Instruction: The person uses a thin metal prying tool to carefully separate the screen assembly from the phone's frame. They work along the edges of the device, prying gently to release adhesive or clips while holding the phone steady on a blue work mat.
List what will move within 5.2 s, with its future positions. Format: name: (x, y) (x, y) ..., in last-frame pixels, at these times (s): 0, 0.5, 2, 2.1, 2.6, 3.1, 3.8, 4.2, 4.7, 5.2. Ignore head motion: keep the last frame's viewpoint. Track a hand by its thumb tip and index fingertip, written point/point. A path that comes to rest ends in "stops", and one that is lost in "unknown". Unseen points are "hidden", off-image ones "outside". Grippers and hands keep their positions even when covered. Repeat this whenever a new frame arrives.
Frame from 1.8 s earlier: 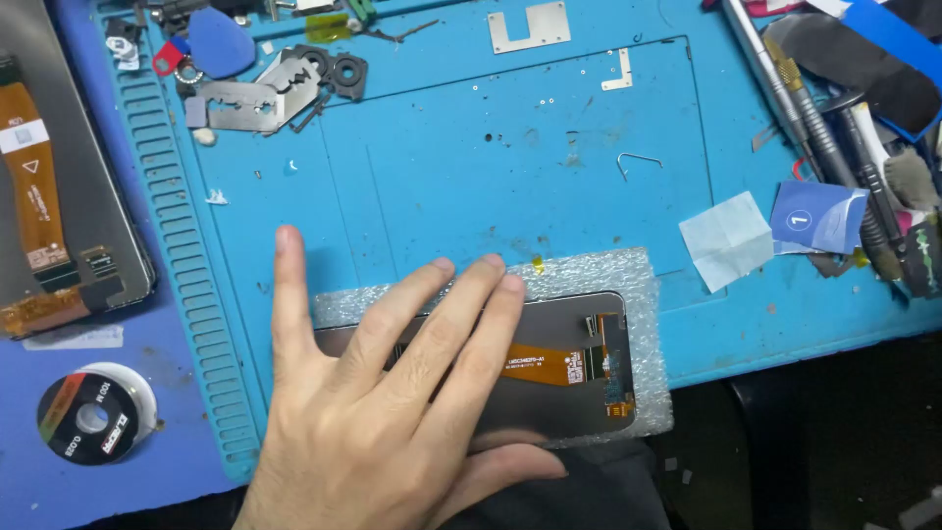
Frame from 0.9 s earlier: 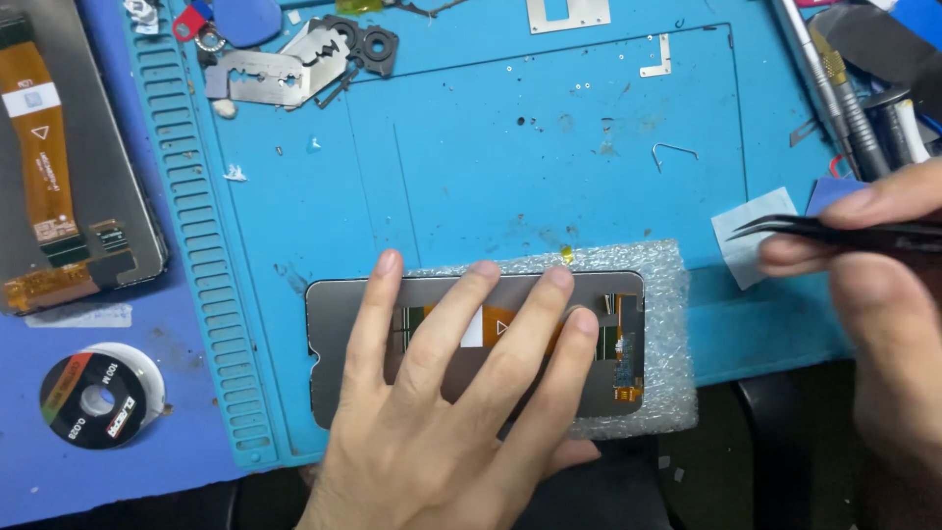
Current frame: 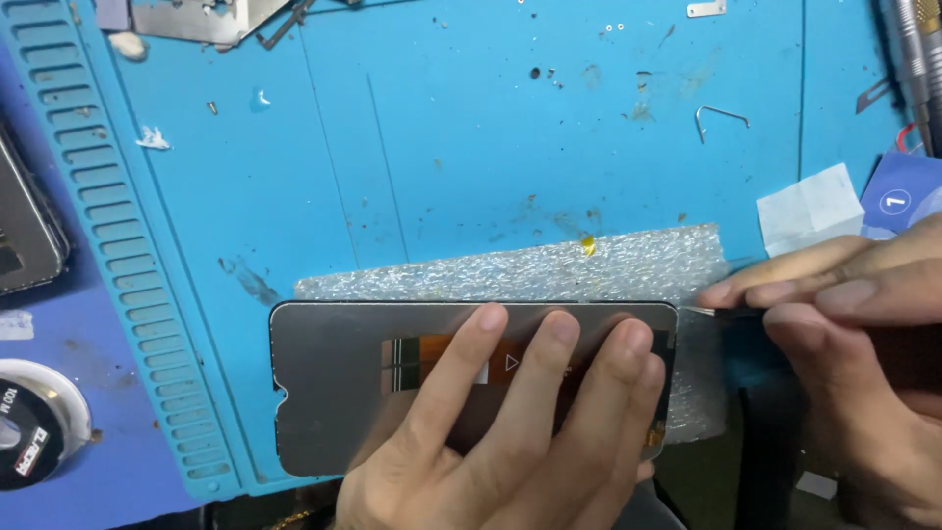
phone screen assembly with orange flex cable: (471, 387) (468, 387) (459, 336) (465, 337) (470, 347) (462, 346) (446, 350) (447, 352) (457, 345) (462, 343)
black curved tweezers: (832, 311) (815, 320) (862, 299) (879, 294) (887, 311) (865, 291) (847, 276) (853, 282) (842, 262) (840, 271)
white foam wrap sheet: (515, 353) (515, 353) (504, 298) (508, 300) (511, 311) (498, 309) stops
left hand: (668, 467)/(661, 361) (638, 405)/(650, 356) (651, 444)/(589, 255) (677, 448)/(611, 263) (614, 429)/(608, 226) (667, 408)/(593, 246) (676, 426)/(580, 233) (674, 429)/(576, 230) (669, 413)/(576, 236) (638, 403)/(589, 236)
right hand: (812, 306)/(826, 292) (794, 309)/(814, 319) (827, 284)/(852, 262) (801, 274)/(848, 254) (794, 305)/(829, 275) (874, 286)/(885, 261) (812, 272)/(848, 250) (834, 282)/(874, 256) (772, 239)/(742, 253) (837, 263)/(798, 267)

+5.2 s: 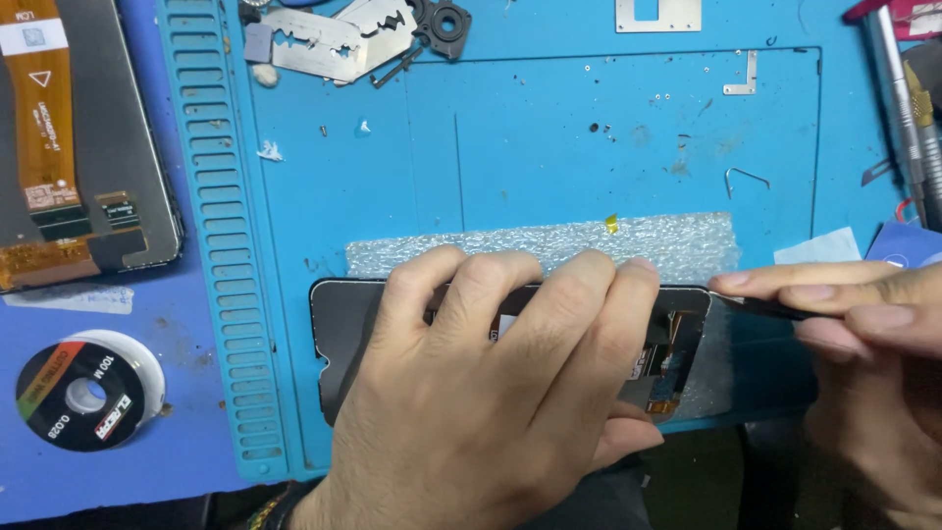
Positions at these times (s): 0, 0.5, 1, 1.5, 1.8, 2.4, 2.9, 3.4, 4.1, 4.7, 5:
phone screen assembly with orange flex cable: (506, 352) (507, 352) (505, 352) (503, 350) (501, 351) (499, 351) (519, 403) (521, 386) (518, 388) (523, 387) (528, 375)
black curved tweezers: (839, 317) (836, 314) (841, 306) (828, 303) (825, 299) (819, 300) outside outside (904, 309) (891, 302) (920, 312)
left hand: (657, 421)/(634, 266) (689, 406)/(628, 261) (683, 426)/(628, 261) (691, 415)/(621, 260) (690, 420)/(622, 260) (669, 415)/(623, 278) (637, 341)/(642, 328) (666, 330)/(633, 303) (645, 332)/(648, 292) (696, 375)/(639, 295) (696, 347)/(629, 298)
right hand: (837, 309)/(802, 311) (847, 319)/(852, 315) (829, 298)/(757, 294) (820, 305)/(780, 288) (808, 303)/(763, 285) (783, 304)/(739, 279) (761, 350)/(765, 333) (792, 326)/(794, 321) (735, 324)/(775, 315) (722, 312)/(769, 317) (759, 309)/(778, 320)

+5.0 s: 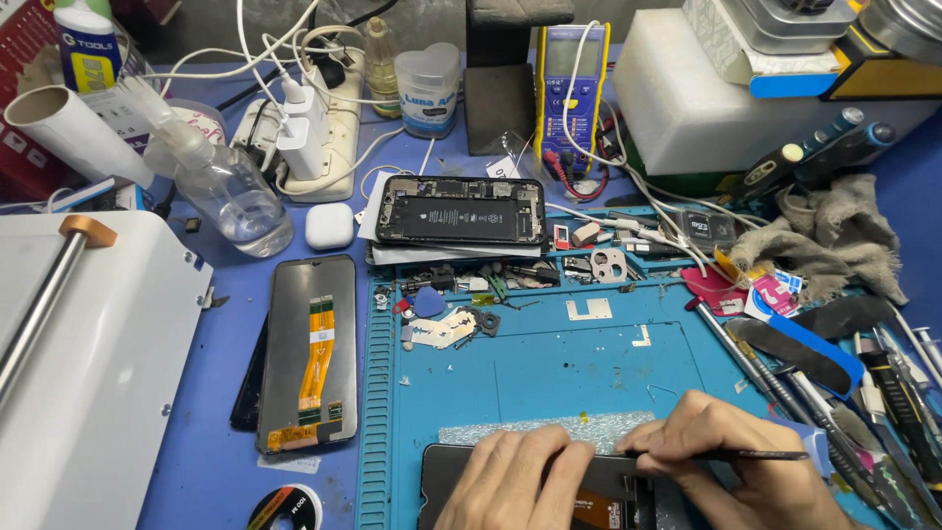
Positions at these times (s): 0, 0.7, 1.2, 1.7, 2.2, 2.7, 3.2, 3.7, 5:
phone screen assembly with orange flex cable: (536, 498) (534, 501) (531, 501) (535, 498) (522, 476) (521, 477) (517, 482) (523, 488) (537, 505)
black curved tweezers: (717, 455) (727, 461) (713, 451) (710, 462) (707, 472) (706, 467) (711, 473) (706, 473) (694, 473)
left hand: (607, 470)/(585, 457) (610, 480)/(580, 461) outside/(581, 452) outside/(577, 449) (578, 495)/(575, 445) (566, 502)/(575, 438) (573, 502)/(562, 452) (595, 509)/(567, 442) outside/(570, 443)
right hand: (651, 461)/(659, 464) (664, 466)/(664, 466) (651, 466)/(664, 464) (645, 468)/(663, 460) (691, 484)/(658, 465) (688, 458)/(680, 472) (699, 477)/(678, 475) stops

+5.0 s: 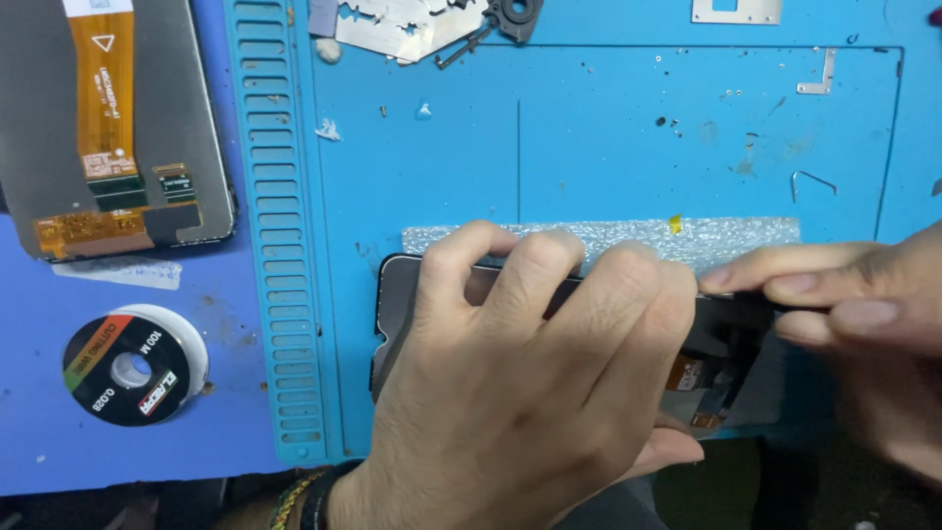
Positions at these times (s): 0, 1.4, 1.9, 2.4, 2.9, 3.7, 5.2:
phone screen assembly with orange flex cable: (567, 346) (572, 349) (579, 351) (570, 350) (578, 353) (594, 366) (616, 383)
black curved tweezers: (832, 311) (842, 321) (836, 317) (851, 319) (853, 317) (877, 346) (890, 350)
left hand: (749, 446)/(661, 265) (765, 465)/(662, 276) (780, 464)/(665, 284) (779, 465)/(649, 293) (794, 492)/(651, 295) (787, 430)/(713, 300) (838, 508)/(719, 308)
right hand: (856, 314)/(803, 299) (834, 326)/(779, 305) (814, 316)/(767, 305) (808, 305)/(815, 292) (783, 292)/(800, 282) (890, 320)/(843, 328) (860, 328)/(825, 342)

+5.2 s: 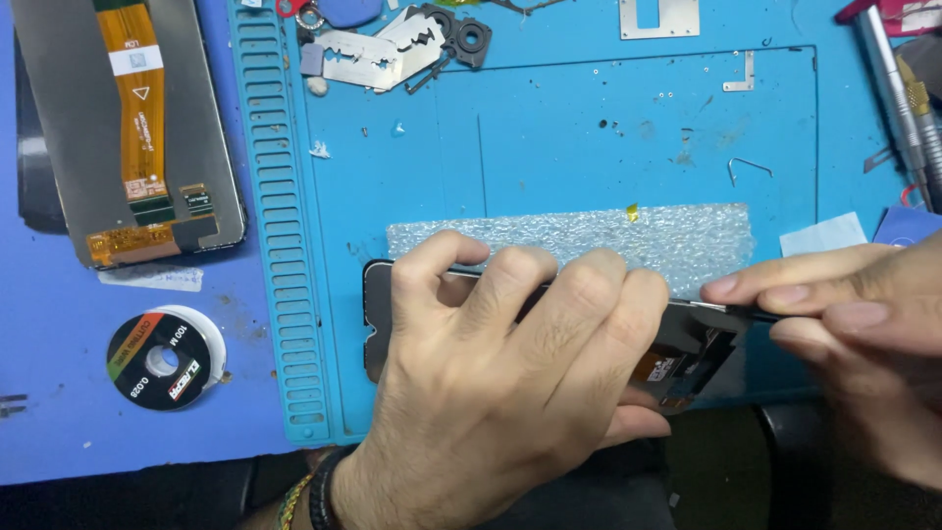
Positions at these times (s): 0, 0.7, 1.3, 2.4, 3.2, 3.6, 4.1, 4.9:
black curved tweezers: (824, 318) (801, 303) (786, 296) (788, 296) (818, 301) (805, 296) (788, 294) (799, 297)
left hand: (709, 418)/(634, 277) (673, 437)/(607, 273) (685, 423)/(611, 266) (679, 419)/(611, 262) (718, 417)/(612, 269) (672, 428)/(614, 269) (699, 408)/(610, 271) (721, 414)/(617, 267)
right hand: (797, 300)/(771, 317) (755, 304)/(742, 308) (746, 275)/(762, 314) (743, 271)/(753, 319) (798, 300)/(771, 296) (748, 289)/(743, 305) (724, 307)/(726, 283) (750, 294)/(748, 302)

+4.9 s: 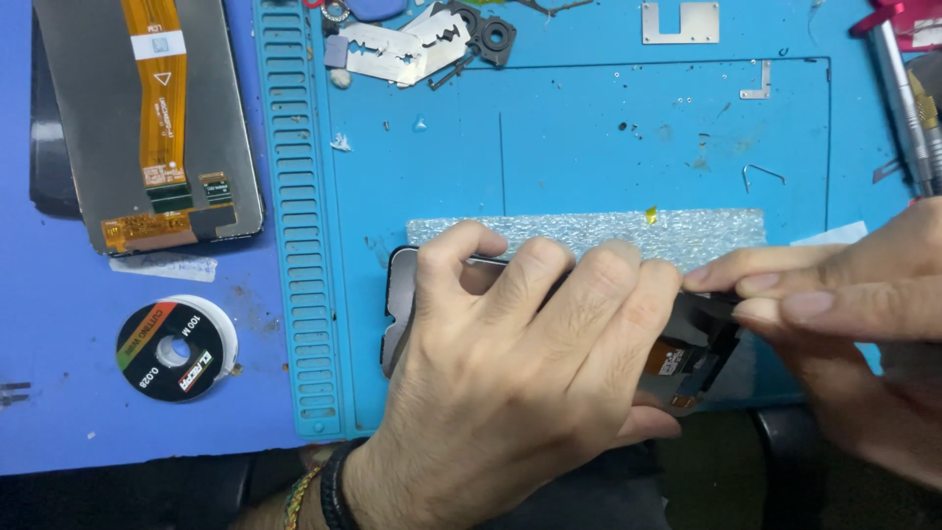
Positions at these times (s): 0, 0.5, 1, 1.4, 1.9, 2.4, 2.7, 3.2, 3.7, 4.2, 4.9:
phone screen assembly with orange flex cable: (559, 333) (551, 332) (550, 330) (557, 331) (558, 330) (568, 337) (596, 339) (611, 353) (610, 341) (597, 341) (609, 340)
black curved tweezers: (810, 302) (799, 297) (794, 297) (804, 303) (808, 301) (862, 326) (889, 339) (876, 341) stops
left hand: (741, 413)/(640, 266) (743, 407)/(634, 267) (731, 400)/(632, 272) (736, 410)/(635, 266) (739, 412)/(638, 264) (744, 420)/(671, 274) (763, 438)/(691, 270) (764, 432)/(694, 267) (728, 429)/(683, 256) (724, 433)/(673, 273) (766, 438)/(684, 277)
right hand: (762, 297)/(761, 305) (756, 295)/(779, 302) (774, 314)/(770, 301) (779, 312)/(749, 310) (757, 316)/(786, 301) outside/(933, 298) (852, 332)/outside outside outside outside outside

